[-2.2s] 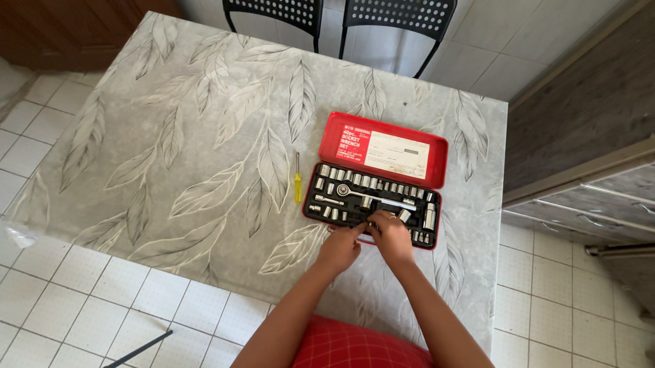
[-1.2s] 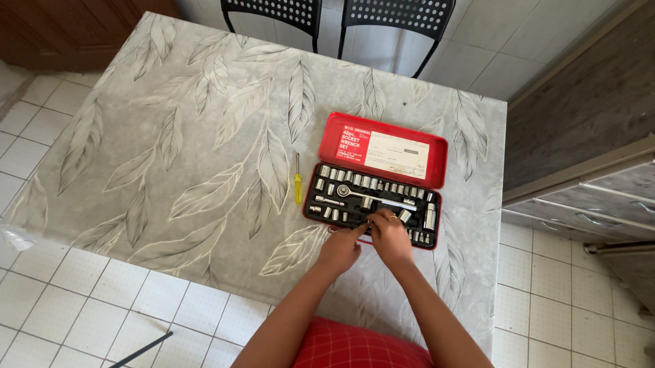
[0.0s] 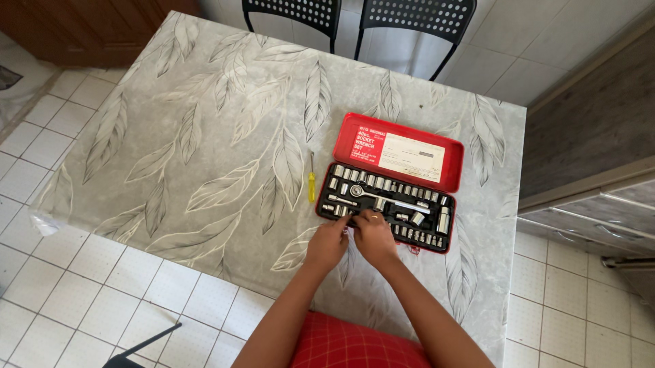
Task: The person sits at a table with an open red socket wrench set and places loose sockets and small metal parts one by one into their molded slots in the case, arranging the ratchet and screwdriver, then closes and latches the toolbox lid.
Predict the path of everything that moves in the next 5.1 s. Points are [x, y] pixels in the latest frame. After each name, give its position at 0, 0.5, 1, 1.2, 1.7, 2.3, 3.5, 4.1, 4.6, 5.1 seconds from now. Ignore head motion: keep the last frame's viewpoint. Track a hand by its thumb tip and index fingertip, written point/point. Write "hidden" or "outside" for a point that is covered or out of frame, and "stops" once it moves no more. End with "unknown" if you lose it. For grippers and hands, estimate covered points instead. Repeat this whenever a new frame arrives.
small chrome socket: [357, 216] [357, 216] [357, 216] [348, 214] [385, 207] hidden hidden hidden hidden hidden
left hand: [345, 236]/[349, 215] [341, 237]/[347, 213] [337, 234]/[339, 213] [338, 233]/[339, 212] [352, 231]/[359, 212] [416, 231]/[429, 217] [430, 223]/[440, 205] [360, 220]/[366, 208] [330, 222]/[331, 215] [334, 220]/[332, 216]
right hand: [358, 228]/[354, 219] [358, 227]/[354, 211] [359, 221]/[356, 208] [355, 222]/[355, 210] [384, 206]/[385, 199] [456, 210]/[458, 204] [448, 207]/[455, 203] [412, 202]/[419, 191] [348, 221]/[346, 214] [349, 220]/[341, 214]

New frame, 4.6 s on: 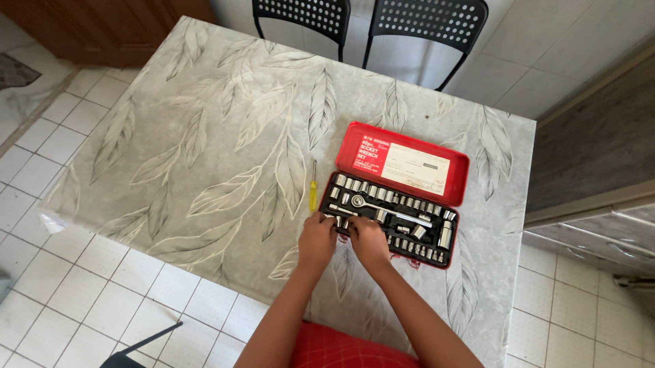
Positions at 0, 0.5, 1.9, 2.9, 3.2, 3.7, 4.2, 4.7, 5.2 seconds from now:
wide chrome socket: [345, 223] [344, 222] [419, 215] [428, 237] [427, 237] [427, 240] [428, 240] hidden hidden
left hand: [332, 228]/[333, 222] [336, 226]/[334, 222] [359, 230]/[363, 216] [376, 235]/[382, 222] [376, 235]/[382, 223] [377, 234]/[381, 223] [378, 235]/[383, 224] [411, 234]/[421, 229] [418, 239]/[418, 231]
right hand: [350, 228]/[349, 221] [351, 228]/[344, 221] [420, 212]/[427, 209] [431, 236]/[430, 232] [432, 234]/[432, 230] [432, 237]/[435, 237] [432, 242]/[435, 239] [432, 243]/[431, 234] [430, 244]/[429, 236]

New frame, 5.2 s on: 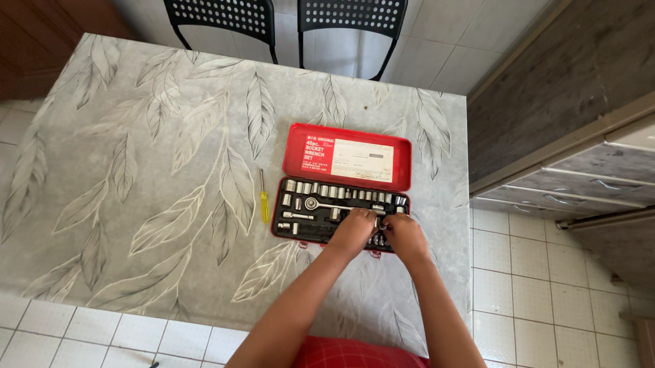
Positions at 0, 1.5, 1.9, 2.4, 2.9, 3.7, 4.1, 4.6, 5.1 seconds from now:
yellow-handled screwdriver: [264, 198] [264, 198] [264, 198] [264, 198] [264, 198] [264, 198] [258, 199] [256, 202] [285, 203]
chrome socket: [295, 228] [295, 228] [295, 228] [295, 228] [295, 228] [289, 227] [286, 230] [305, 219] [325, 207]
left hand: [375, 228]/[374, 220] [368, 227]/[371, 224] [367, 228]/[371, 226] [368, 228]/[369, 225] [360, 222]/[358, 221] [256, 217]/[253, 212] [263, 210]/[255, 210] [256, 216]/[252, 212] [274, 218]/[273, 213]
right hand: [388, 230]/[386, 223] [384, 229]/[383, 219] [380, 225]/[376, 221] [377, 220]/[374, 215] [386, 213]/[384, 207] [292, 228]/[285, 226] [300, 234]/[284, 228] [294, 234]/[285, 231] [323, 198]/[321, 192]

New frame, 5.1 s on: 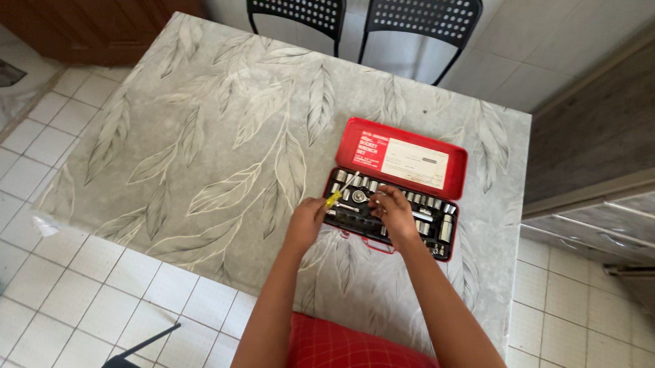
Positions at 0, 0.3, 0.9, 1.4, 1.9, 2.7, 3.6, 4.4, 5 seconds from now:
yellow-handled screwdriver: [337, 195] [366, 206] [348, 222] [349, 223] [349, 224] [359, 224] stops
chrome socket: [377, 204] hidden hidden hidden hidden [444, 202] hidden hidden hidden
left hand: [326, 207]/[326, 202] [367, 225]/[367, 221] [324, 213]/[322, 209] [321, 216]/[320, 211] [320, 217]/[320, 212] [394, 234]/[402, 229] [410, 245]/[426, 227] [411, 240]/[423, 229] [404, 241]/[420, 228]
right hand: [378, 195]/[375, 190] [363, 211]/[364, 208] [355, 230]/[356, 225] [364, 227]/[357, 221] [366, 225]/[364, 219] [454, 198]/[447, 197] [436, 237]/[437, 225] stops

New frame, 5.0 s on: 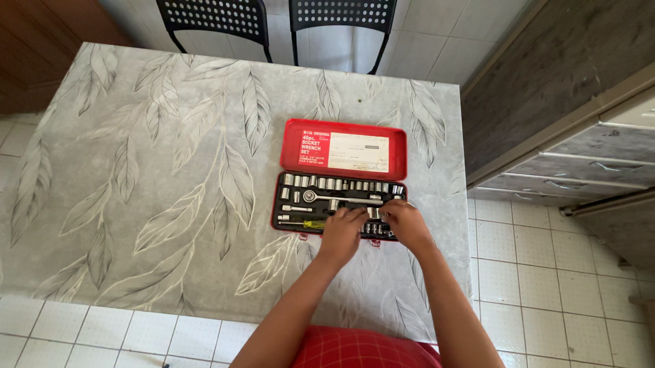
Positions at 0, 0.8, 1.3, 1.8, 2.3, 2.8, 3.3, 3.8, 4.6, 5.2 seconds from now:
red socket set case: [342, 178] [342, 178] [342, 178] [342, 178] [341, 179] [341, 178] [340, 179] [340, 187] [341, 189] [345, 193]
left hand: [355, 232]/[368, 216] [309, 214]/[313, 200] [285, 213]/[283, 200] [283, 219]/[281, 205] [276, 223]/[271, 207] [268, 224]/[269, 212] [268, 226]/[267, 214] [274, 188]/[270, 181] [274, 154]/[284, 168] [253, 164]/[279, 164]
right hand: [388, 218]/[382, 209] [384, 223]/[380, 204] [411, 197]/[408, 187] [408, 223]/[406, 210] [406, 225]/[406, 210] [404, 226]/[405, 209] [403, 225]/[403, 210] [394, 205]/[407, 194] [398, 164]/[395, 165] [436, 174]/[415, 178]

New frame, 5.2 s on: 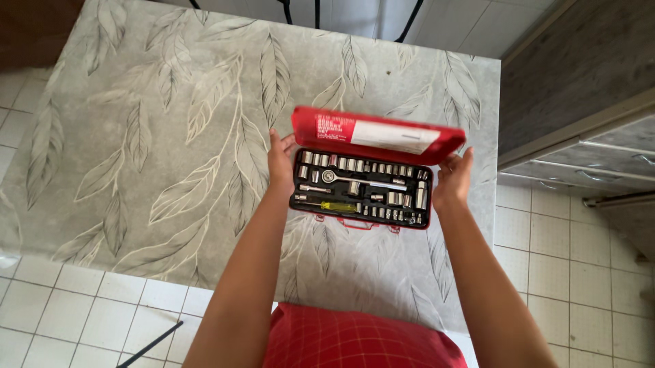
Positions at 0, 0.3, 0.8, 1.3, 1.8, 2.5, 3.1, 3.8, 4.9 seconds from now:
red socket set case: [368, 168] [366, 183] [368, 186] [368, 179] [367, 180] [365, 181] [364, 186] stops
left hand: [271, 132]/[298, 133] [280, 152]/[300, 148] [273, 140]/[295, 132] [281, 129]/[304, 132] [280, 129]/[305, 134] [284, 139]/[300, 142] [284, 184]/[284, 169] [294, 194]/[286, 180] [297, 195]/[287, 180]
right hand: [471, 151]/[447, 154] [459, 174]/[445, 167] [421, 225]/[420, 207] [415, 213]/[417, 207] [411, 217]/[416, 209] [452, 199]/[444, 192] [445, 204]/[436, 199] [429, 211]/[432, 201] [428, 214]/[431, 204]

